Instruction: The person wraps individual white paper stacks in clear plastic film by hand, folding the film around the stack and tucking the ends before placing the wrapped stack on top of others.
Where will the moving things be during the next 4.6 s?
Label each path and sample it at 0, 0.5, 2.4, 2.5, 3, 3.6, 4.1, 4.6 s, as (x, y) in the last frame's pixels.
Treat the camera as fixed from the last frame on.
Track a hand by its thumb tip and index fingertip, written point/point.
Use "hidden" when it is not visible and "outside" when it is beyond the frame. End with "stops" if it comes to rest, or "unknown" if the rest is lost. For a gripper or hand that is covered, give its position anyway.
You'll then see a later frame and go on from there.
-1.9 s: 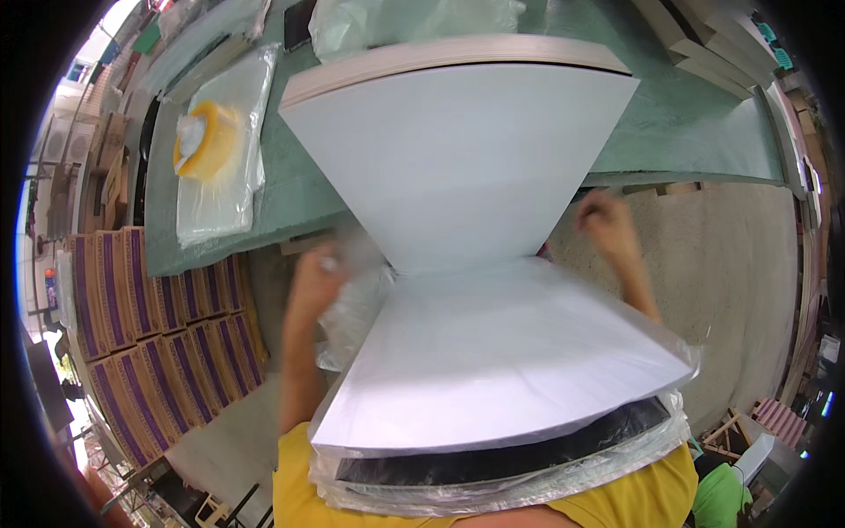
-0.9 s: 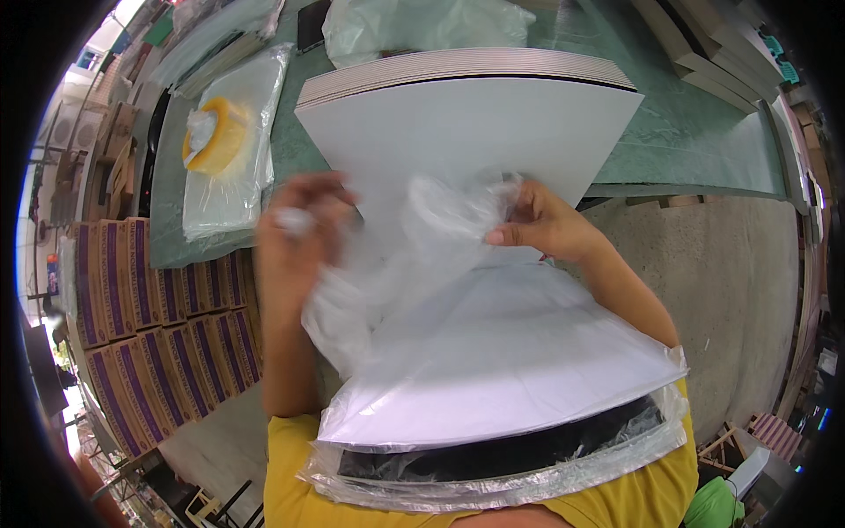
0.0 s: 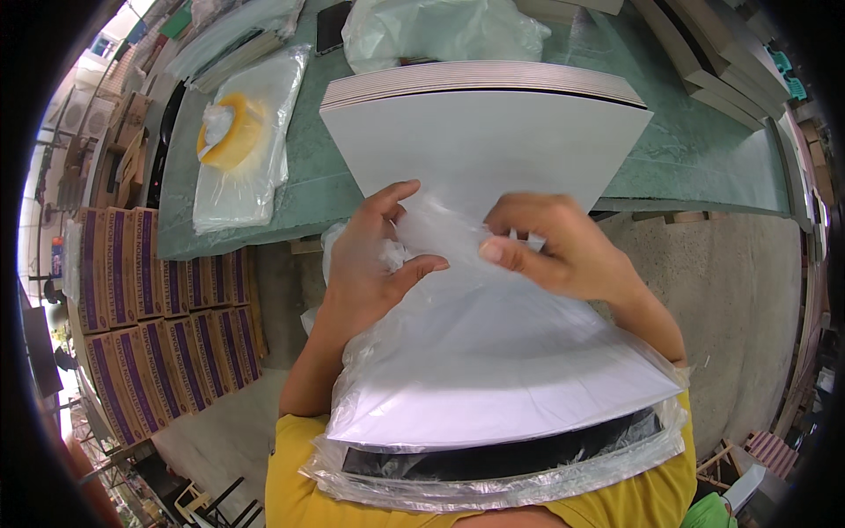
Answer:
bunch of clear plastic bags: (409, 257) (376, 261) (344, 246) (344, 246) (343, 241) (252, 271) (225, 277) (261, 265)
clear plastic bag: hidden hidden hidden hidden hidden (427, 321) (411, 229) (549, 237)
left hand: (432, 264)/(413, 194) (473, 281)/(454, 214) (474, 275)/(449, 273) (468, 269)/(446, 267) (434, 286)/(419, 273) (422, 305)/(413, 268) (373, 246)/(396, 239) (422, 360)/(409, 332)
right hand: (492, 250)/(505, 251) (464, 256)/(491, 261) (459, 233)/(466, 258) (462, 218)/(467, 252) (435, 259)/(458, 262) (461, 249)/(481, 232) (479, 253)/(466, 221) (605, 198)/(598, 158)

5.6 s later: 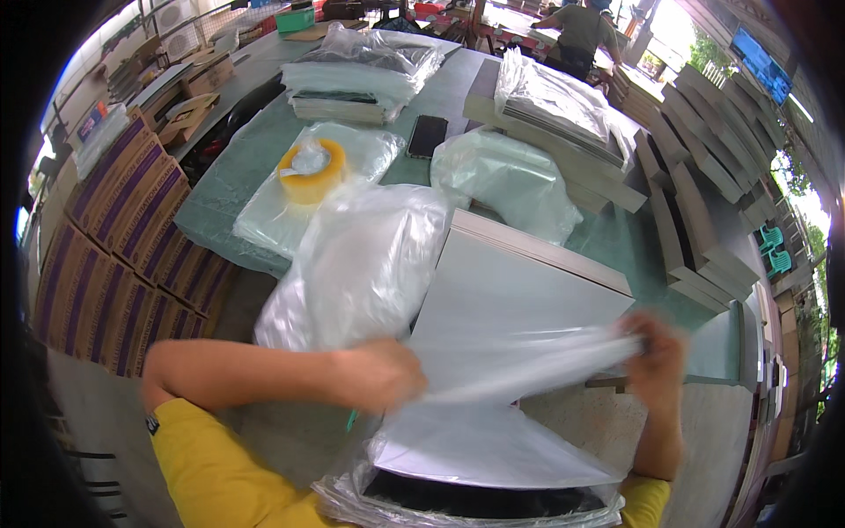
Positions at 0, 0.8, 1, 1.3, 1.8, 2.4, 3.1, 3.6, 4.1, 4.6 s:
bunch of clear plastic bags: (357, 271) (389, 336) (386, 280) (367, 318) (342, 364) (340, 352) (358, 347) (417, 335) (422, 355) (414, 353)
black and white board: (515, 310) (491, 373) (494, 397) (489, 407) (476, 444) (472, 432) (482, 471) stops
clear plastic bag: (522, 359) (522, 350) (493, 388) (494, 403) (481, 440) (455, 434) (463, 463) (480, 471) stops
clear plastic bag: hidden hidden hidden hidden hidden hidden hidden hidden (506, 364) (494, 342)
left hand: (398, 391)/(405, 381) (406, 312)/(444, 272) (394, 362)/(411, 348) (404, 370)/(395, 365) (395, 378)/(398, 374) (416, 380)/(412, 380) (448, 439)/(454, 427) (484, 277)/(477, 281) (488, 350)/(473, 344) (475, 312)/(453, 315)
right hand: (634, 356)/(630, 337) (644, 392)/(650, 375) (582, 403)/(574, 391) (529, 402)/(522, 401) (523, 414)/(521, 415) (530, 393)/(531, 393) (504, 440)/(482, 440) (502, 373)/(492, 363) (549, 352)/(536, 330) (500, 407)/(503, 374)

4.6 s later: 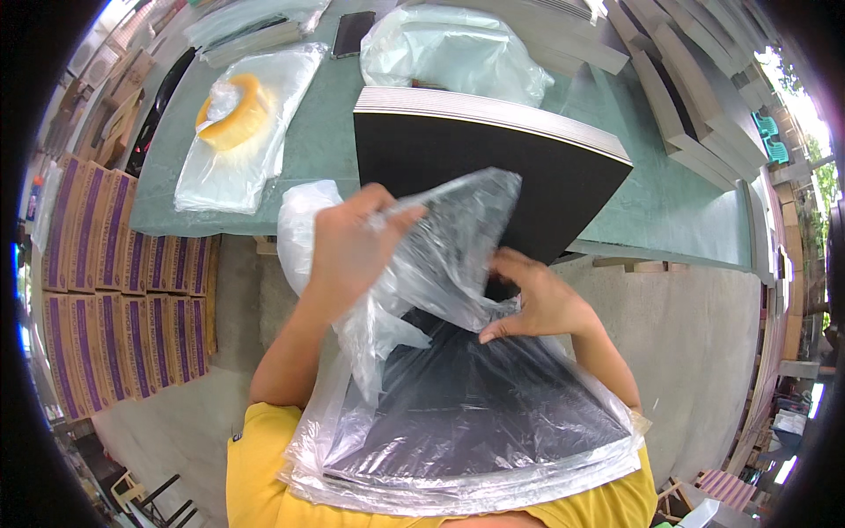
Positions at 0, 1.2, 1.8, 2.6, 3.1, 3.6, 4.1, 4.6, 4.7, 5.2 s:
bunch of clear plastic bags: (357, 284) (330, 286) (301, 227) (318, 241) (332, 235) (293, 220) (315, 280) (324, 293) (326, 306) (297, 285)
black and white board: (495, 191) (495, 191) (495, 191) (495, 191) (495, 191) (495, 191) (495, 191) (492, 273) (489, 278) (480, 293)
clear plastic bag: (452, 244) (430, 203) (556, 239) (688, 360) (701, 420) (493, 290) (392, 193) (493, 238) (502, 258) (482, 294)
left hand: (415, 214)/(391, 225) (396, 242)/(378, 241) (474, 289)/(435, 265) (488, 278)/(489, 266) (408, 305)/(421, 292) (358, 314)/(357, 302) (269, 156)/(260, 129) (332, 212)/(353, 158) (327, 245)/(342, 199) (369, 295)/(369, 293)
right hand: (481, 319)/(477, 278) (491, 265)/(494, 280) (478, 265)/(495, 271) (529, 266)/(528, 218) (617, 284)/(595, 335) (563, 302)/(554, 280) (604, 233)/(595, 185) (646, 265)/(652, 243) (649, 287)/(652, 270) (512, 303)/(508, 302)

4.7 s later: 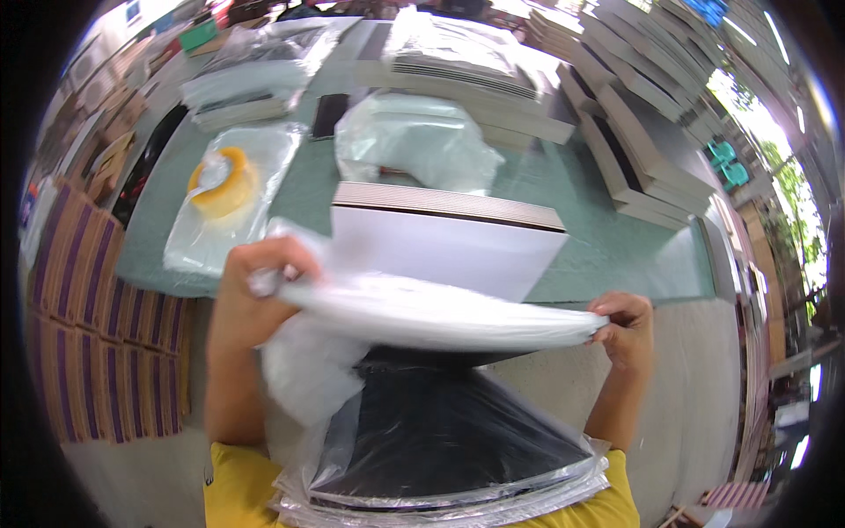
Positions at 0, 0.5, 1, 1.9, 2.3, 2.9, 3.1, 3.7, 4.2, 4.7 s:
bunch of clear plastic bags: (310, 363) (275, 351) (298, 382) (401, 344) (392, 335) (372, 324) (363, 340) (313, 306) (254, 279) (312, 240)
black and white board: (442, 337) (449, 358) (447, 426) stops
clear plastic bag: (442, 317) (451, 357) (447, 427) stops
clear plastic bag: hidden hidden hidden hidden hidden hidden (488, 317) (448, 335) (418, 300) (453, 330)
left hand: (310, 313)/(324, 275) (343, 363)/(343, 361) (312, 349)/(313, 344) (434, 305)/(422, 256) (392, 290)/(391, 263) (424, 328)/(421, 280) (349, 308)/(345, 282) (432, 339)/(423, 331) (387, 317)/(366, 289) (436, 345)/(419, 329)
right hand: (594, 332)/(596, 317) (479, 367)/(475, 366) (538, 356)/(521, 356) (440, 325)/(438, 295) (481, 347)/(476, 315) (470, 305)/(473, 316) (554, 275)/(542, 286) (474, 300)/(475, 321) (474, 323)/(492, 333) (491, 307)/(493, 298)

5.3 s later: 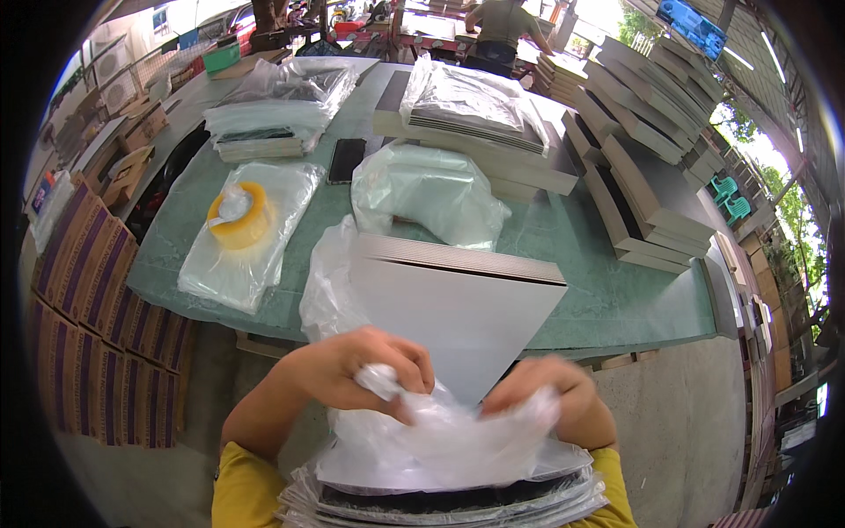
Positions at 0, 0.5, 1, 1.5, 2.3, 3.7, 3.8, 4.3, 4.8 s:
bunch of clear plastic bags: (337, 290) (321, 294) (312, 256) (372, 275) (328, 372) (307, 405) (305, 400) (305, 390) (310, 385)
black and white board: (452, 323) (452, 323) (452, 323) (452, 323) (435, 354) (451, 436) (447, 443) (450, 447) (452, 449)
clear plastic bag: (462, 429) (472, 343) (435, 371) (502, 366) (420, 338) (450, 433) (447, 441) (449, 445) (452, 446)
left hand: (406, 420)/(411, 406) (363, 384)/(368, 376) (333, 321)/(333, 311) (372, 451)/(378, 434) (297, 346)/(299, 332) (363, 402)/(358, 390) (363, 401)/(359, 387) (366, 400)/(360, 382) (366, 401)/(357, 379)
right hand: (501, 449)/(479, 436) (566, 355)/(573, 347) (538, 505)/(540, 492) (564, 407)/(554, 343) (573, 346)/(571, 311) (485, 406)/(484, 412) (484, 414)/(482, 416) (489, 408)/(484, 411) (493, 400)/(491, 403)

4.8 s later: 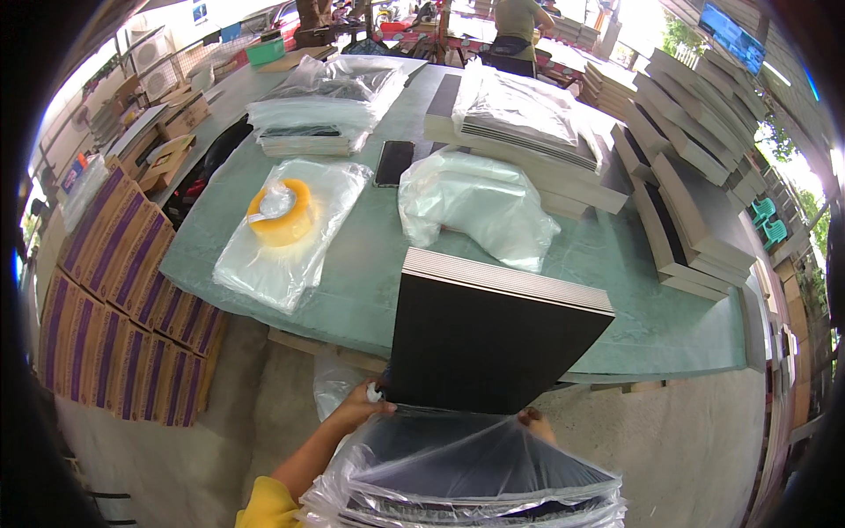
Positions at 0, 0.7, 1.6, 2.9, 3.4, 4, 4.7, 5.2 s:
bunch of clear plastic bags: (337, 389) (339, 365) (426, 385) (413, 385) (299, 362) (363, 338) (358, 338) (321, 333)
black and white board: (473, 462) (467, 486) stops
clear plastic bag: (473, 459) (458, 479) (467, 487) stops
clear plastic bag: hidden hidden hidden (480, 381) (489, 387) (471, 387) (466, 385) (441, 349)
left hand: (392, 409)/(384, 386) (427, 440)/(422, 438) (453, 343)/(446, 339) (486, 413)/(471, 385) (234, 337)/(231, 337) (478, 392)/(477, 383) (481, 395)/(472, 385) (321, 306)/(311, 301)
right hand: (518, 415)/(517, 418) (472, 453)/(456, 445) (489, 390)/(487, 383) (497, 381)/(497, 378) (586, 363)/(577, 374) (502, 355)/(497, 387) (487, 377)/(484, 390) (518, 366)/(516, 384)

